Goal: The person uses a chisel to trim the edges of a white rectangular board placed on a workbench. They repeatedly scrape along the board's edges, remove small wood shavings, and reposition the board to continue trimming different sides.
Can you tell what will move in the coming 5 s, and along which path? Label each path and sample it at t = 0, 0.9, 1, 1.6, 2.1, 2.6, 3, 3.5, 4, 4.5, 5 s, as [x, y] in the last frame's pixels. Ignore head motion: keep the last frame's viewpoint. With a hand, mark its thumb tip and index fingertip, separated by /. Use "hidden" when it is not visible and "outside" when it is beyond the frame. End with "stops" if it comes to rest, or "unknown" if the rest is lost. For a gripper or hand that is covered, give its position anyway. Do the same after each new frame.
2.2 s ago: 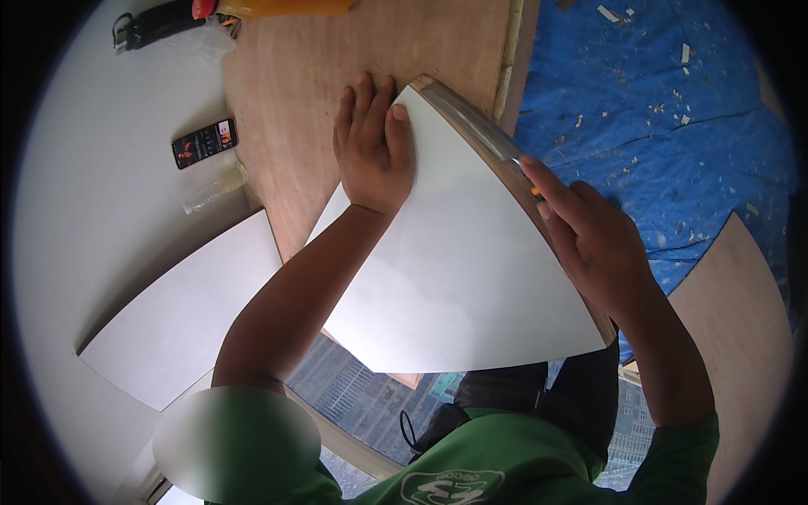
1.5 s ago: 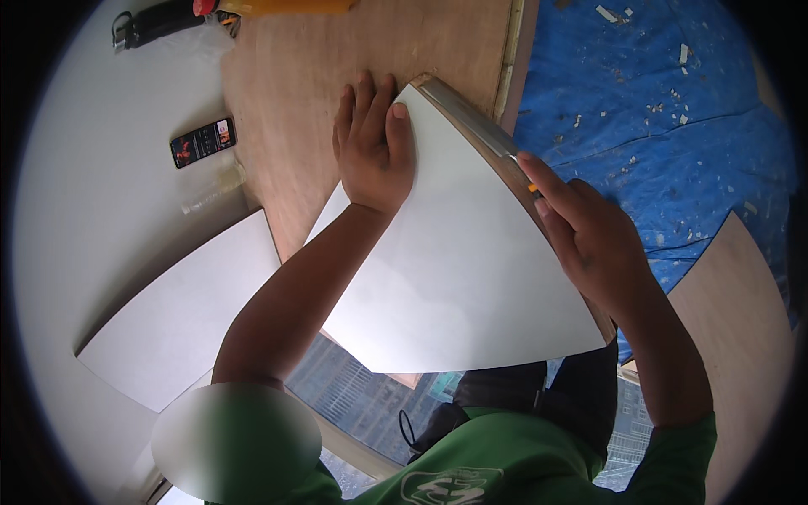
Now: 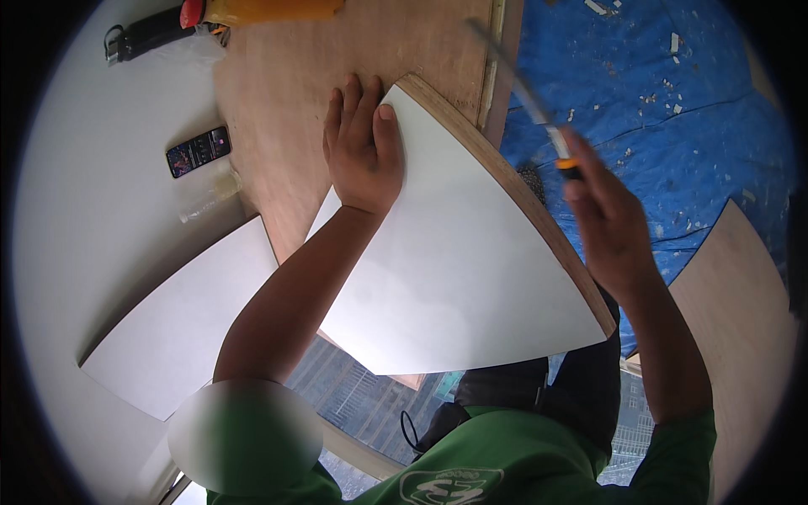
chisel with black and orange handle: [555, 139] [637, 298] [636, 297] [637, 292] [658, 271] [615, 244] [623, 221] [628, 209] [539, 127] [544, 136] [531, 118]
white laminated plywood board: [451, 252] [483, 286] [483, 290] [480, 283] [478, 270] [468, 273] [466, 274] [447, 297] [450, 264] [453, 253] [453, 246]
left hand: [386, 107]/[376, 82] [468, 142]/[465, 101] [483, 140]/[482, 100] [544, 252]/[555, 233] [342, 5]/outside [377, 10]/[383, 3] [414, 16]/[414, 4] [412, 10]/[419, 2] [362, 3]/outside stops
right hand: [557, 186]/[568, 123] [620, 322]/[618, 316] [619, 322]/[618, 319] [620, 318]/[617, 309] [637, 292]/[647, 264] [603, 263]/[608, 232] [606, 225]/[598, 202] [601, 199]/[598, 182] [491, 99]/[501, 121] [506, 124]/[511, 128] [490, 106]/[497, 111]

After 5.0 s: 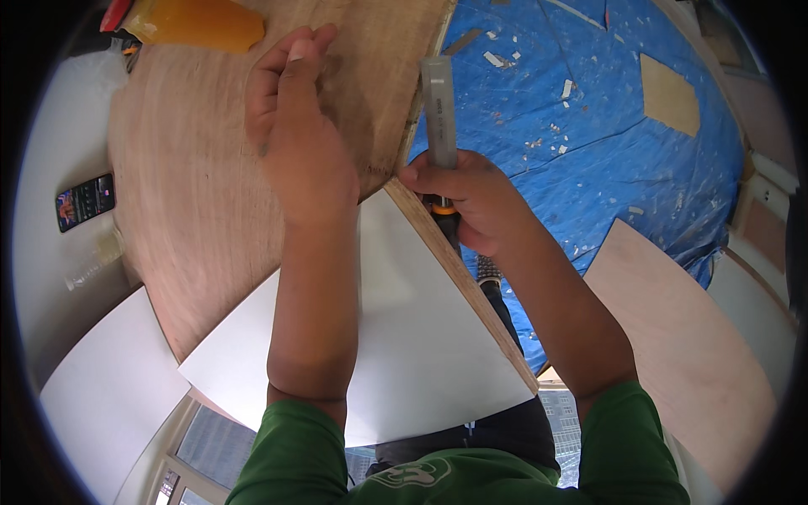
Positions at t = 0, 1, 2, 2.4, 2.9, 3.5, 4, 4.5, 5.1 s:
chisel with black and orange handle: [443, 183] [446, 192] [490, 275] [514, 270] [513, 304] [517, 299] [500, 282] stops
white laminated plywood board: [372, 328] [392, 321] [420, 330] [402, 331] stops
left hand: [297, 45]/[309, 34] [293, 48]/[303, 30] [285, 46]/[293, 24] [285, 46]/[291, 24] [289, 46]/[290, 27] [298, 42]/[296, 28] [304, 44]/[301, 29] [305, 42]/[301, 33] [311, 42]/[309, 31]
right hand: [402, 172]/[405, 176] [403, 173]/[405, 189] [457, 284]/[454, 284] [501, 272]/[489, 235] [519, 321]/[492, 273] [507, 322]/[491, 274] [500, 306]/[483, 258] [505, 306]/[487, 255] [500, 292]/[486, 252]

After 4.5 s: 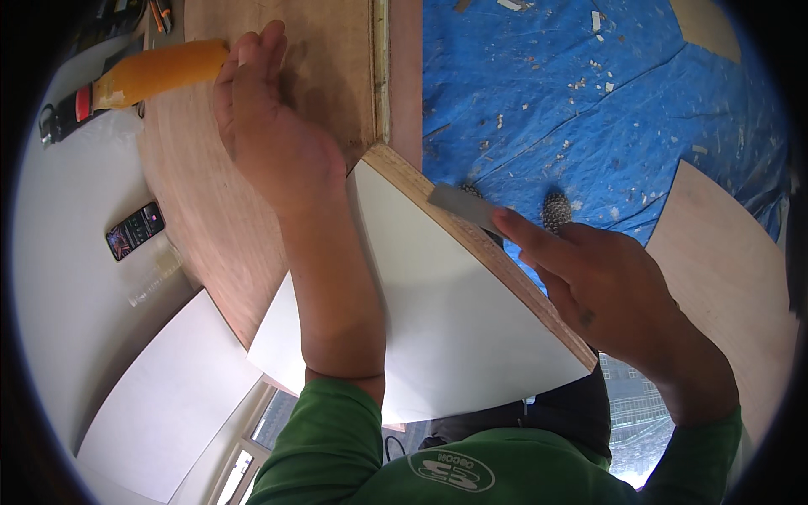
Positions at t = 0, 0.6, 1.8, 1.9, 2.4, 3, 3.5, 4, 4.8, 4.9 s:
chisel with black and orange handle: [537, 244] [531, 240] [577, 243] [593, 249] [586, 289] [570, 323] [564, 315] [555, 303] [549, 300] [544, 297]
white laminated plywood board: [412, 303] [410, 304] [424, 302] stops
left hand: [244, 53]/[249, 43] [246, 51]/[253, 39] [240, 61]/[247, 38] [236, 60]/[247, 38] [228, 57]/[246, 37] [230, 54]/[247, 35] [233, 54]/[247, 35] [235, 55]/[249, 34] [242, 54]/[249, 33] [245, 53]/[251, 34]
right hand: [539, 270]/[506, 211] [531, 253]/[506, 208] [557, 256]/[564, 215] [561, 249]/[570, 203] [586, 326]/[584, 271] [583, 341]/[579, 305] [576, 336]/[571, 298] [566, 325]/[561, 284] [561, 318]/[554, 275] [560, 318]/[554, 275]

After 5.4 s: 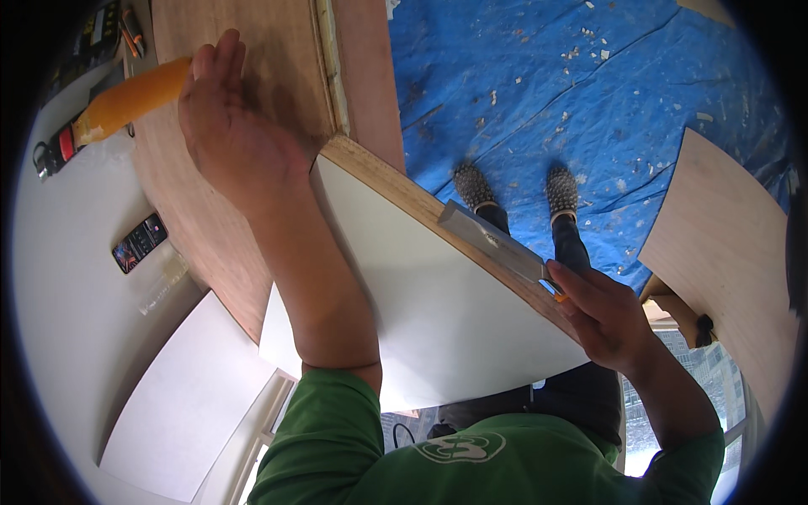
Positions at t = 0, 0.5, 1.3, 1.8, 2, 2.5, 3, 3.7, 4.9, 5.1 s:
chisel with black and orange handle: [544, 283] [540, 277] [533, 268] [521, 260] [535, 271] [530, 267] [528, 264] [511, 252] [514, 261] [508, 255]
left hand: [201, 68]/[210, 50] [204, 67]/[211, 51] [206, 62]/[211, 52] [206, 64]/[210, 53] [207, 66]/[211, 53] [204, 66]/[210, 52] [199, 67]/[204, 54] [197, 68]/[199, 58] [194, 80]/[201, 65] [195, 79]/[201, 65]
right hand: [560, 302]/[548, 257] [557, 302]/[546, 255] [553, 295]/[542, 250] [545, 289]/[533, 242] [549, 288]/[536, 242] [546, 288]/[533, 243] [539, 282]/[526, 237] [534, 279]/[520, 235] [530, 281]/[514, 235] [530, 279]/[514, 233]

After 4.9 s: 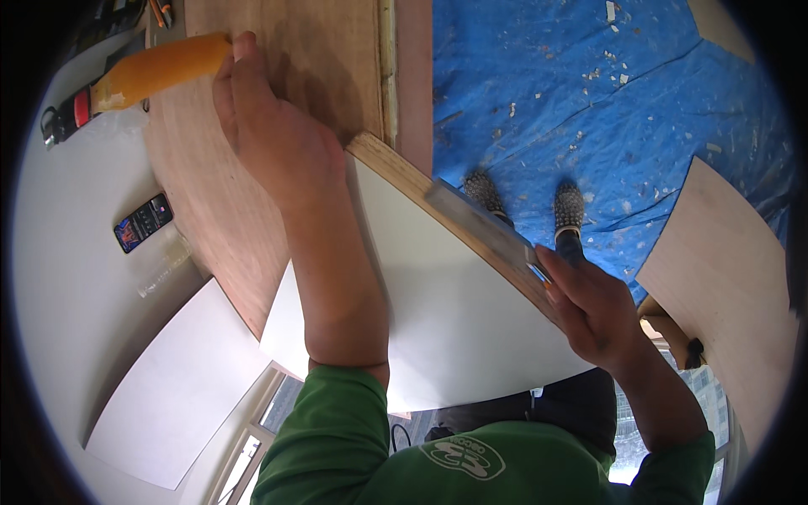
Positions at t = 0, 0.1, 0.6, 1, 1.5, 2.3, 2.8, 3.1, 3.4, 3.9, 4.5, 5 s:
chisel with black and orange handle: [535, 269] [531, 263] [514, 240] [537, 259] [610, 234] [615, 269] [556, 268] [538, 258] stops
white laminated plywood board: [422, 290] [423, 290] [423, 284] [413, 281] [421, 288] [435, 312] [429, 302] stops
left hand: [237, 50]/[241, 37] [238, 49]/[241, 36] [240, 45]/[244, 29] [242, 42]/[248, 29] [276, 28]/[287, 24] [430, 228]/[419, 170] [359, 182]/[306, 127] [358, 185]/[306, 128] [353, 186]/[304, 127] [353, 188]/[303, 127] [356, 188]/[304, 128] [359, 190]/[305, 128]
right hand: [548, 289]/[539, 244] [548, 287]/[539, 243] [546, 273]/[531, 230] [544, 275]/[534, 228] [596, 252]/[591, 231] [605, 282]/[607, 229] [558, 278]/[538, 237] [552, 272]/[524, 229] [552, 270]/[519, 228] [554, 274]/[523, 232] stops

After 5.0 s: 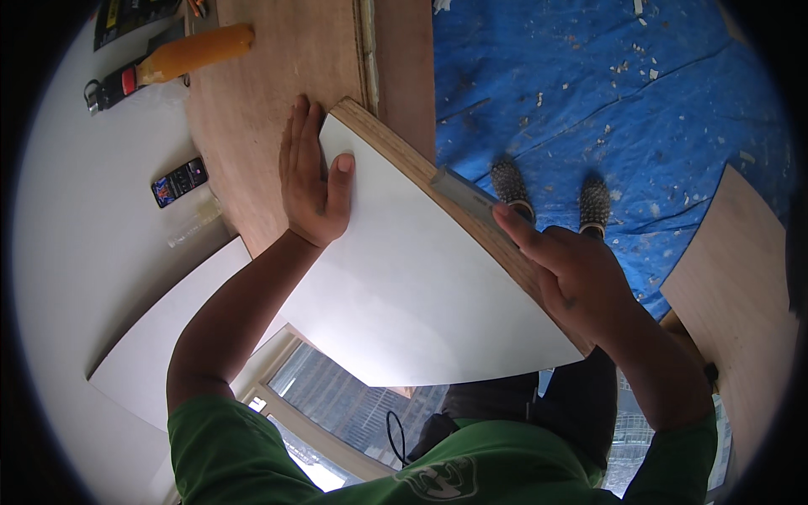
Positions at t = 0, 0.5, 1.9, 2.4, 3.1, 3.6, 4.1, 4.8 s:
chisel with black and orange handle: [516, 237] [511, 238] [506, 231] [512, 230] [515, 224] [512, 233] [505, 218] [498, 217]
right hand: [539, 263]/[503, 207] [537, 266]/[501, 210] [525, 247]/[483, 194] [527, 244]/[483, 192] [511, 230]/[494, 171] [517, 250]/[490, 192] [518, 232]/[489, 177] [508, 237]/[478, 182]

